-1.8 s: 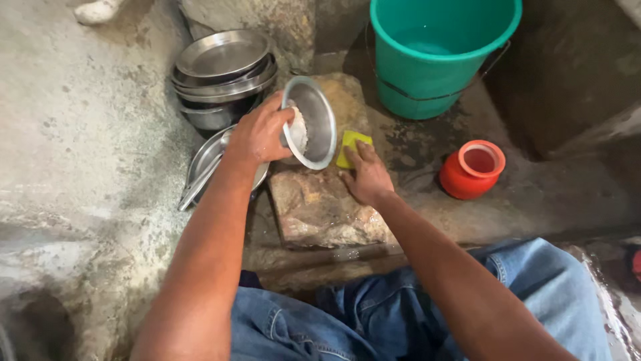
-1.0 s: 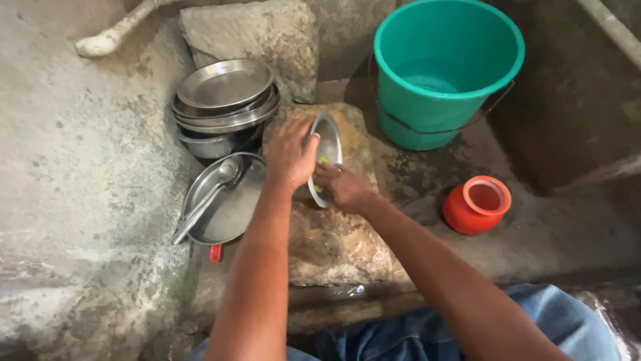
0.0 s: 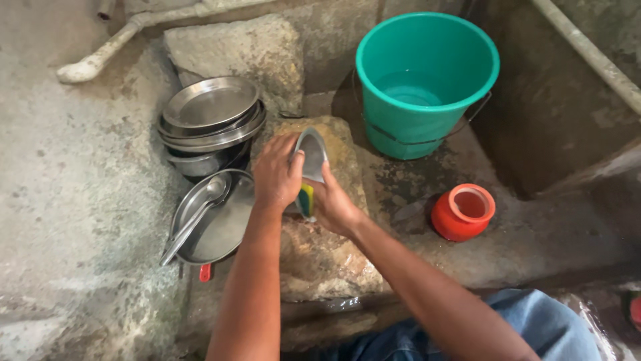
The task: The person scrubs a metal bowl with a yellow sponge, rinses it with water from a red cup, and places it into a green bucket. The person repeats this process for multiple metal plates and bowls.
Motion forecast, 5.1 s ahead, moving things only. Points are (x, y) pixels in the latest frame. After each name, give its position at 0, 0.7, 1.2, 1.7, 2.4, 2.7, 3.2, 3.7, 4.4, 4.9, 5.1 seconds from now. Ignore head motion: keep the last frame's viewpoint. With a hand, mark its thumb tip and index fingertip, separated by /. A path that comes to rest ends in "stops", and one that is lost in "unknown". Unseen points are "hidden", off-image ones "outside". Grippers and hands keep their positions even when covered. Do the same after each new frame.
round metal pot with flared rim: (309, 167) (308, 173) (311, 171) (306, 183) (302, 190) (301, 186) (302, 184) (305, 194) (310, 186) (306, 182) (306, 196)
yellow and green sponge: (306, 200) (312, 186) (313, 182) (304, 214) (306, 179) (302, 196) (298, 221) (290, 228) (310, 200) (300, 222) (306, 227)
left hand: (300, 153)/(299, 135) (304, 155)/(300, 135) (303, 156)/(301, 135) (302, 143)/(307, 137) (290, 160)/(289, 145) (290, 159)/(287, 144) (288, 156)/(288, 140) (280, 163)/(286, 152) (298, 151)/(300, 144) (295, 147)/(297, 142) (304, 153)/(301, 158)
right hand: (325, 163)/(284, 178) (302, 209)/(294, 195) (302, 208)/(292, 193) (293, 210)/(292, 199) (316, 220)/(299, 187) (298, 223)/(292, 205) (303, 206)/(287, 212) (278, 235)/(279, 217) (306, 226)/(301, 197) (298, 227)/(294, 215) (302, 230)/(299, 219)

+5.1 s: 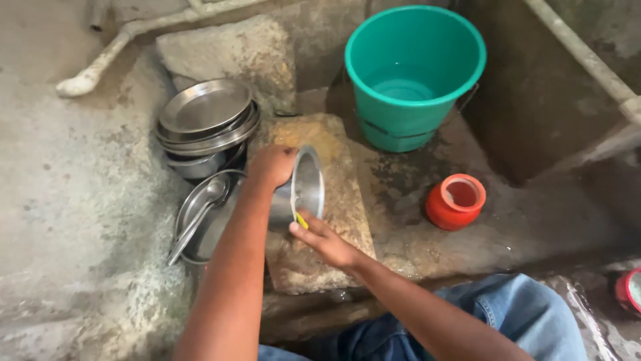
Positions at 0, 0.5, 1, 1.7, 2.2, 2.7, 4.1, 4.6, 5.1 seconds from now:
round metal pot with flared rim: (301, 191) (299, 191) (304, 189) (299, 173) (305, 186) (304, 181) (307, 198) stops
yellow and green sponge: (301, 221) hidden hidden hidden hidden hidden (323, 240) hidden hidden
left hand: (297, 148)/(295, 153) (300, 142)/(295, 147) (296, 142)/(294, 150) (291, 160)/(290, 144) (292, 161)/(290, 146) (288, 157)/(286, 154) (296, 173)/(293, 158) stops
right hand: (297, 224)/(295, 213) (306, 216)/(301, 189) (308, 216)/(300, 205) (304, 230)/(300, 214) (304, 221)/(301, 207) (306, 201)/(311, 209) (313, 244)/(311, 227) (327, 214)/(316, 209) (310, 219)/(310, 220)

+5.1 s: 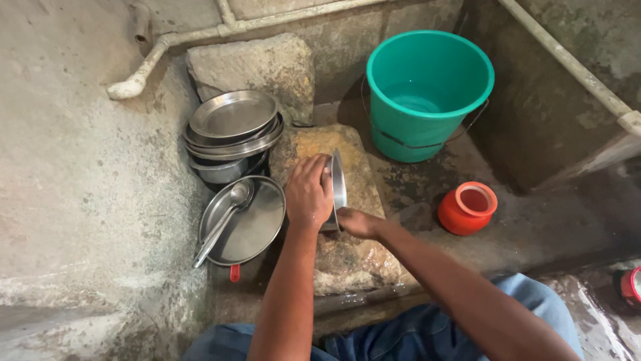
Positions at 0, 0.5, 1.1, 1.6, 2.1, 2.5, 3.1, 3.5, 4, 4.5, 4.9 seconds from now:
yellow and green sponge: hidden hidden hidden (344, 200) (329, 200) (329, 227) (430, 215) (496, 206) (575, 196) outside (499, 184)
left hand: (326, 169)/(324, 155) (329, 171)/(329, 156) (325, 164)/(328, 152) (323, 157)/(320, 151) (325, 161)/(330, 150) stops
right hand: (331, 221)/(329, 223) (334, 223)/(325, 215) (333, 217)/(328, 213) (329, 210)/(330, 214) (330, 251)/(322, 200) (333, 233)/(320, 225) (406, 148)/(406, 165) (421, 121)/(426, 142) (579, 198)/(583, 184) outside (517, 188)/(506, 179)

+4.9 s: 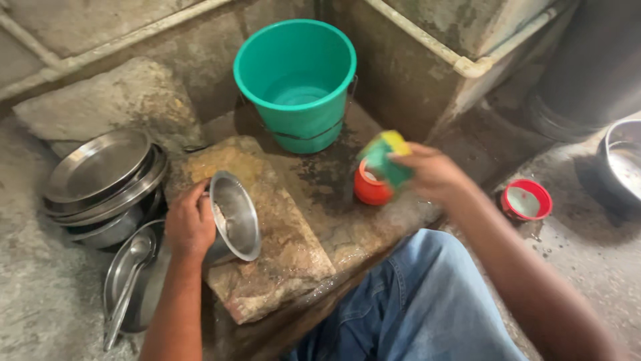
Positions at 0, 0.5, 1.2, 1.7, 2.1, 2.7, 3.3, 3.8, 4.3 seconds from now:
yellow and green sponge: (387, 159) (245, 225) (231, 203) (236, 223) (237, 229) (240, 238) (236, 242) (241, 257) (242, 214)
left hand: (204, 194)/(208, 179) (205, 195)/(209, 179) (203, 194)/(208, 179) (206, 192)/(213, 179) (217, 179)/(222, 172) (208, 198)/(216, 185) (213, 187)/(221, 181) (215, 186)/(223, 181) (219, 182)/(224, 179)
right hand: (400, 159)/(392, 153) (263, 227)/(239, 226) (256, 230)/(225, 212) (258, 266)/(229, 224) (239, 268)/(239, 259) (253, 288)/(236, 237) (255, 293)/(235, 240) (248, 227)/(216, 253) (243, 240)/(236, 233)

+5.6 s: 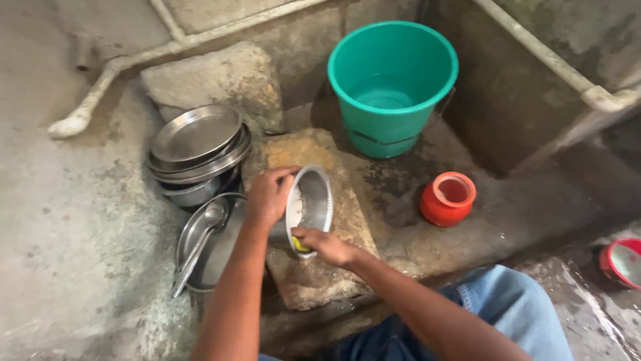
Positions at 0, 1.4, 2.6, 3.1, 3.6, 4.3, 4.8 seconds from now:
round metal pot with flared rim: (304, 212) (303, 230) (300, 231) (299, 228) (303, 228) stops
yellow and green sponge: (301, 243) (295, 250) (300, 254) (281, 245) (276, 226) (283, 220) (282, 220)
left hand: (291, 175)/(299, 169) (263, 206)/(273, 211) (259, 215)/(265, 207) (251, 209)/(264, 213) (256, 207)/(268, 216) (258, 206)/(268, 209) (260, 203)/(268, 211)
right hand: (306, 241)/(294, 234) (295, 273)/(288, 265) (301, 249)/(294, 243) (288, 244)/(283, 241) (279, 222)/(278, 220) (287, 213)/(287, 211) (294, 261)/(290, 259)

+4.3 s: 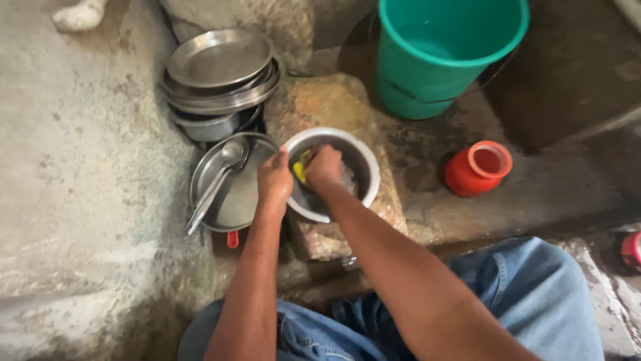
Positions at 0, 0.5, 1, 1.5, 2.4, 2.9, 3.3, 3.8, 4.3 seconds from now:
yellow and green sponge: (302, 167) (302, 168) (302, 168) (305, 203) (314, 184) (319, 175) (314, 175) (308, 174) (343, 192)
right hand: (309, 161)/(308, 159) (313, 211)/(309, 208) (311, 161)/(311, 158) (306, 193)/(302, 191) (304, 196)/(305, 193) (318, 168)/(322, 161) (331, 200)/(331, 199) (305, 158)/(306, 160) (341, 183)/(342, 177)

